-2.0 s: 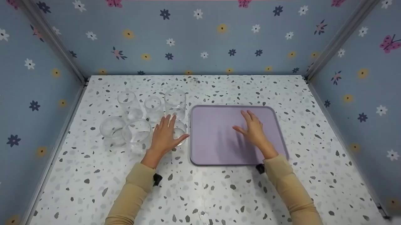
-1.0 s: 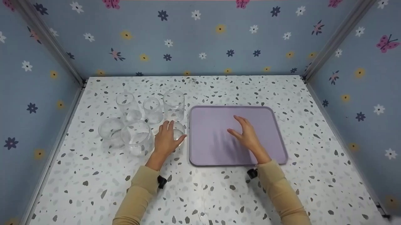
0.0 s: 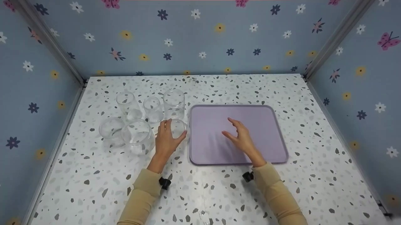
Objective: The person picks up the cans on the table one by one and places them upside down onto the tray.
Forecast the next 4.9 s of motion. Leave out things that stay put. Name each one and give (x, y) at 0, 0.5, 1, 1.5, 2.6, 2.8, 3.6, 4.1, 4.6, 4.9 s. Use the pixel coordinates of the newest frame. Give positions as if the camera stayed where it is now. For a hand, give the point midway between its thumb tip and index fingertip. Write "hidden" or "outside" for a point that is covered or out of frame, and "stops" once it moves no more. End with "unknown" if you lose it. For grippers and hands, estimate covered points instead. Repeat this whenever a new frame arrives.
small clear plastic can: (178, 131) (182, 130) (191, 130) (198, 131) (207, 133) (208, 133) (210, 134) (210, 134) (212, 133) (215, 133)
left hand: (175, 123) (177, 122) (182, 121) (188, 122) (194, 125) (195, 125) (197, 126) (197, 125) (194, 126) (192, 127)
right hand: (221, 123) (217, 123) (216, 124) (214, 124) (213, 123) (213, 123) (212, 124) (212, 123) (215, 123) (216, 122)

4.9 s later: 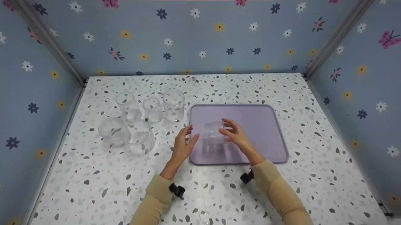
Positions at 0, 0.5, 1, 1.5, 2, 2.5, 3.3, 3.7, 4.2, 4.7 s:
small clear plastic can: (215, 133) (220, 132) (227, 130) (234, 126) (241, 122) (247, 120) (254, 117) (257, 116) (262, 115) (264, 114)
left hand: (191, 127) (186, 126) (181, 125) (173, 122) (162, 121) (155, 121) (146, 121) (144, 121) stops
right hand: (216, 122) (219, 121) (225, 118) (231, 114) (237, 111) (241, 109) (250, 105) (252, 104) (257, 103) (258, 102)

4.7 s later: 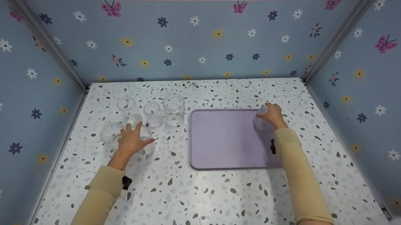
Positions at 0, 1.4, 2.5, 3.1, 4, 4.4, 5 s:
large clear plastic can: (141, 141) (141, 142) (144, 141) (153, 138) (167, 135) (171, 135) (177, 132)
left hand: (143, 128) (142, 128) (144, 128) (151, 125) (160, 123) (163, 123) (166, 120)
right hand: (257, 107) (256, 108) (253, 104) (248, 105) (235, 108) (233, 110) (230, 113)

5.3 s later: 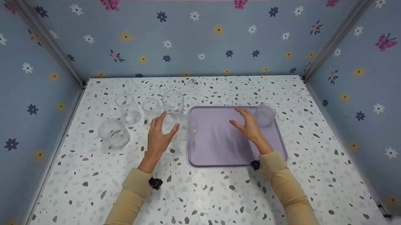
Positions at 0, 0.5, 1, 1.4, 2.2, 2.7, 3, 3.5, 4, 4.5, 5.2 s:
large clear plastic can: (180, 127) (188, 126) (194, 127) (199, 127) (204, 129) (206, 130) (208, 131) (209, 130) (208, 129) (209, 128) (217, 127)
left hand: (168, 115) (173, 115) (179, 116) (181, 117) (185, 118) (188, 118) (189, 119) (189, 118) (189, 118) (188, 118) (183, 122)
right hand: (228, 112) (226, 115) (225, 116) (223, 117) (217, 121) (216, 123) (216, 124) (215, 123) (215, 122) (217, 120) (221, 119)

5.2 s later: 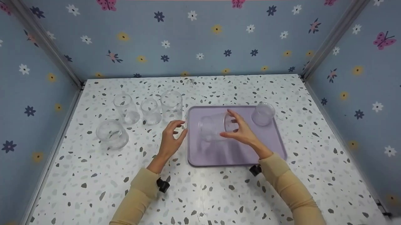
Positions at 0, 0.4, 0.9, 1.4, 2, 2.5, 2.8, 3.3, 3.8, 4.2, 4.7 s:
large clear plastic can: (216, 127) (220, 126) (221, 125) (224, 122) (228, 117) (231, 114) stops
left hand: (182, 122) (171, 123) (158, 124) (148, 125) (136, 123) (126, 121) (122, 120) (118, 120) (113, 120) stops
right hand: (220, 119) (221, 116) (219, 114) (220, 111) (222, 108) (224, 104) stops

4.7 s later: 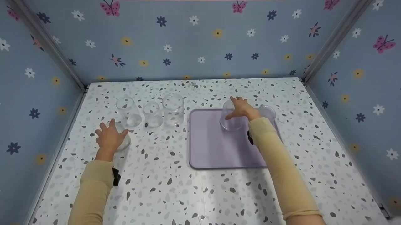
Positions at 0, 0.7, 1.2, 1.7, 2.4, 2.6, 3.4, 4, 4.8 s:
medium clear plastic can: (115, 136) (116, 137) (116, 137) (116, 136) (116, 136) (116, 136) (129, 135) (147, 133) (168, 129)
left hand: (115, 122) (114, 123) (114, 124) (114, 124) (114, 124) (115, 124) (125, 123) (140, 122) (155, 119)
right hand: (223, 104) (221, 103) (216, 100) (215, 98) (215, 101) (215, 102) (217, 110) (216, 115) (216, 121)

